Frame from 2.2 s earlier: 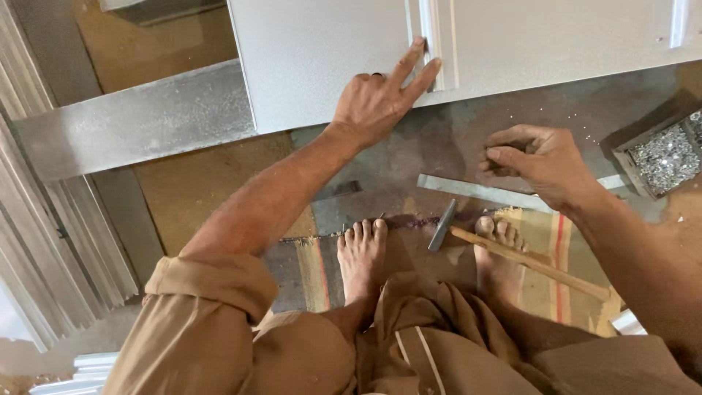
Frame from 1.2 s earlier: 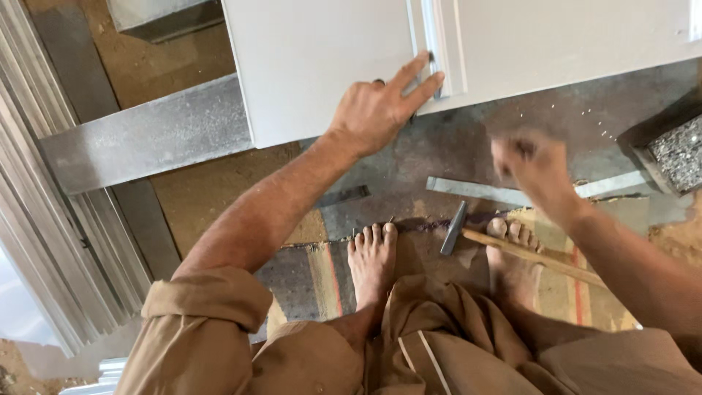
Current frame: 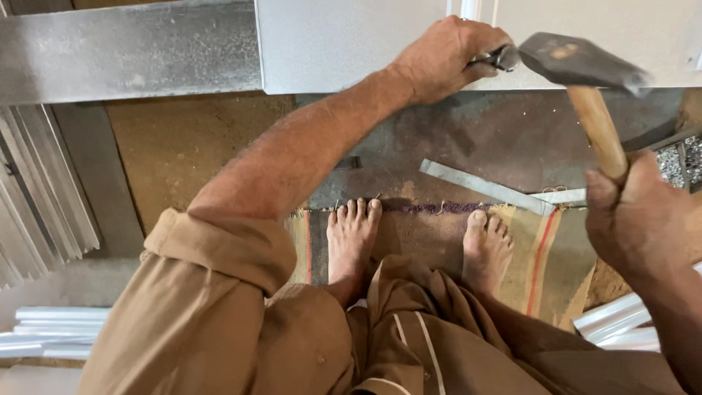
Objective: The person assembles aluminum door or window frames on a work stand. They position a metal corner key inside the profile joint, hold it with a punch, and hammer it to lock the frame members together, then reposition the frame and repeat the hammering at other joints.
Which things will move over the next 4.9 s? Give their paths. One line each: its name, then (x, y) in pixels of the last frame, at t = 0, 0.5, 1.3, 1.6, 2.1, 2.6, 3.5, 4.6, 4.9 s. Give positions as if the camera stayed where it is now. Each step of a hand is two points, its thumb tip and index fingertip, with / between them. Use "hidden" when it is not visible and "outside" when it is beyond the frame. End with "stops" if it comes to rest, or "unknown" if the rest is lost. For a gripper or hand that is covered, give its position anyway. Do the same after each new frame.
wooden-handled hammer: (595, 123) (536, 169) (492, 204) (487, 247) (487, 247) (487, 247) (487, 247) (508, 148) (515, 116)
short dark steel punch: (497, 57) outside outside (391, 85) (402, 92) (394, 91) (387, 95) outside outside
sheet metal panel with riveted ribs: (483, 33) (483, 33) (483, 33) outside (526, 38) (503, 47) (489, 51) (507, 16) (507, 16)
left hand: (494, 72)/(503, 50) outside (471, 14)/outside (377, 67)/(400, 52) (389, 70)/(411, 55) (383, 67)/(400, 58) (393, 106)/(396, 67) outside outside
right hand: (583, 172)/(611, 170) (618, 146)/(635, 150) (499, 232)/(515, 241) (537, 216)/(525, 206) (507, 170)/(504, 167) (485, 122)/(481, 120) (473, 230)/(494, 238) (585, 189)/(603, 184) (529, 149)/(545, 154)

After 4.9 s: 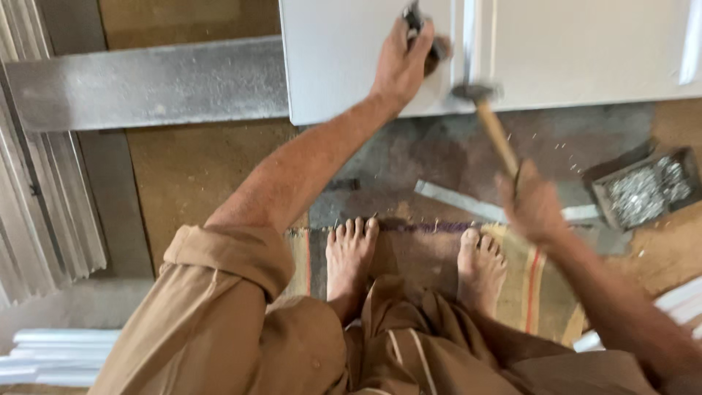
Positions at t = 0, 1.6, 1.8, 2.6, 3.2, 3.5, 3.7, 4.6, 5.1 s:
wooden-handled hammer: (499, 143) (494, 274) (494, 274) hidden hidden hidden hidden hidden hidden
sheet metal panel with riveted ribs: (494, 53) outside outside outside outside outside outside outside outside
right hand: (516, 174)/(531, 179) (570, 175)/(554, 159) (568, 177)/(553, 163) outside (103, 85)/(107, 58) (234, 109)/(208, 66) (232, 112)/(208, 67) (221, 113)/(201, 69) (252, 102)/(235, 70)

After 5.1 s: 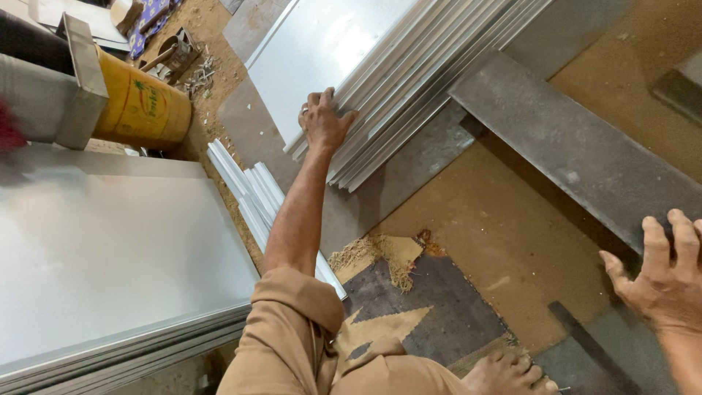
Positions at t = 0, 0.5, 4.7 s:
left hand: (356, 115)/(330, 89) (369, 137)/(336, 90) unknown

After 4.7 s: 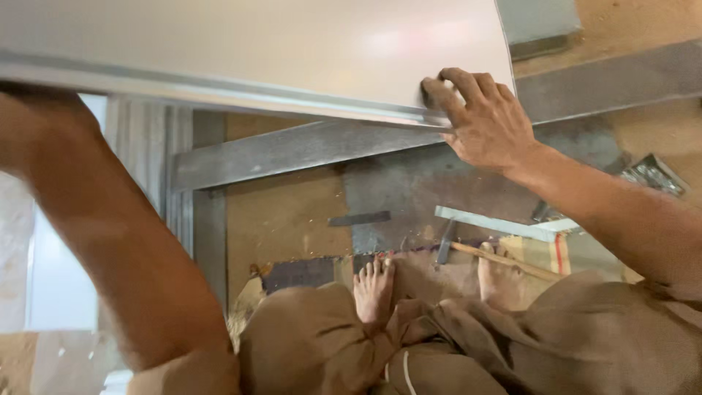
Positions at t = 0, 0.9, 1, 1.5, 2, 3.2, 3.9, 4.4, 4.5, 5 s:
plain sheet metal panel with folded edge: (274, 49) (381, 94) stops
dark flat steel bar: (359, 218) (376, 196) (377, 194) (451, 181) (490, 159) (529, 137) (576, 96) stops
right hand: (443, 140)/(429, 87) (551, 253)/(550, 247) (555, 250)/(551, 245) (508, 210)/(506, 207) (488, 213)/(490, 215) (536, 165)/(544, 155) (580, 121)/(594, 104) stops

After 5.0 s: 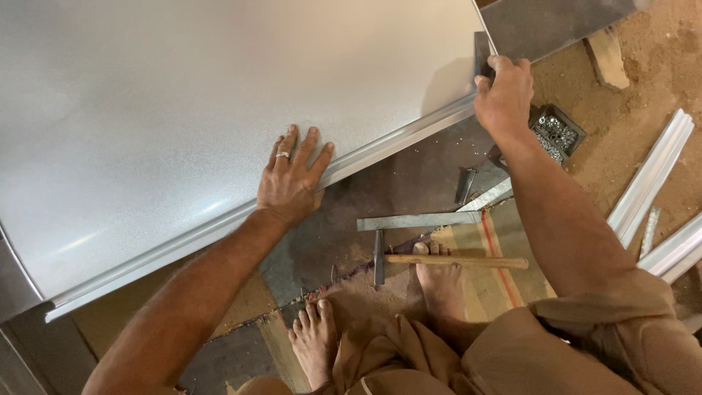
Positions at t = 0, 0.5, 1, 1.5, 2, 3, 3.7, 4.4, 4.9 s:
dark flat steel bar: (484, 65) (485, 81) (503, 105) (519, 92) (403, 128) (89, 266) (429, 221) (468, 203) (468, 203)
ribbed metal channel strip: (647, 182) (647, 182) (647, 182) (647, 182) (647, 182) (647, 182) (647, 182) (647, 182) (632, 209)
ribbed metal channel strip: hidden hidden hidden hidden hidden hidden hidden (617, 221) (599, 207)
left hand: (319, 186)/(331, 146) (318, 185)/(330, 145) (318, 187)/(331, 145) (337, 179)/(350, 136) (273, 209)/(268, 153) (261, 181)/(245, 149) (240, 222)/(237, 171) (231, 197)/(216, 180) (231, 213)/(207, 186)
right hand: (480, 81)/(492, 62) (482, 100)/(492, 79) (501, 120)/(509, 103) (513, 105)/(521, 92) (416, 141)/(406, 117) (104, 267)/(94, 257) (434, 231)/(430, 209) (585, 263)/(609, 268) (554, 261)/(577, 256)

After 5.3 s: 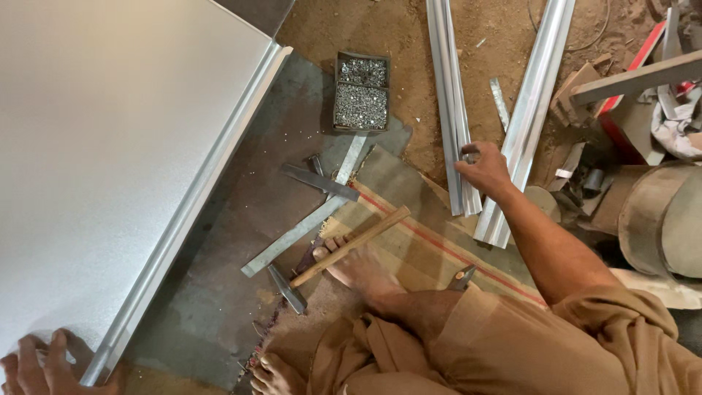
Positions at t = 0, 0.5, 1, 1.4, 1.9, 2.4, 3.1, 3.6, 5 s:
dark flat steel bar: (320, 182) (320, 182) (320, 182) (320, 182) (320, 182) (320, 182) (320, 182) (320, 182) (302, 174)
ribbed metal channel strip: (454, 99) (517, 73) outside outside outside (505, 394) hidden outside (38, 245)
ribbed metal channel strip: (454, 99) (501, 65) outside (495, 351) outside (474, 314) outside outside outside
left hand: (110, 347)/(55, 338) (92, 334)/(49, 296) unknown
right hand: (459, 165)/(466, 151) (529, 106)/(526, 107) outside unknown

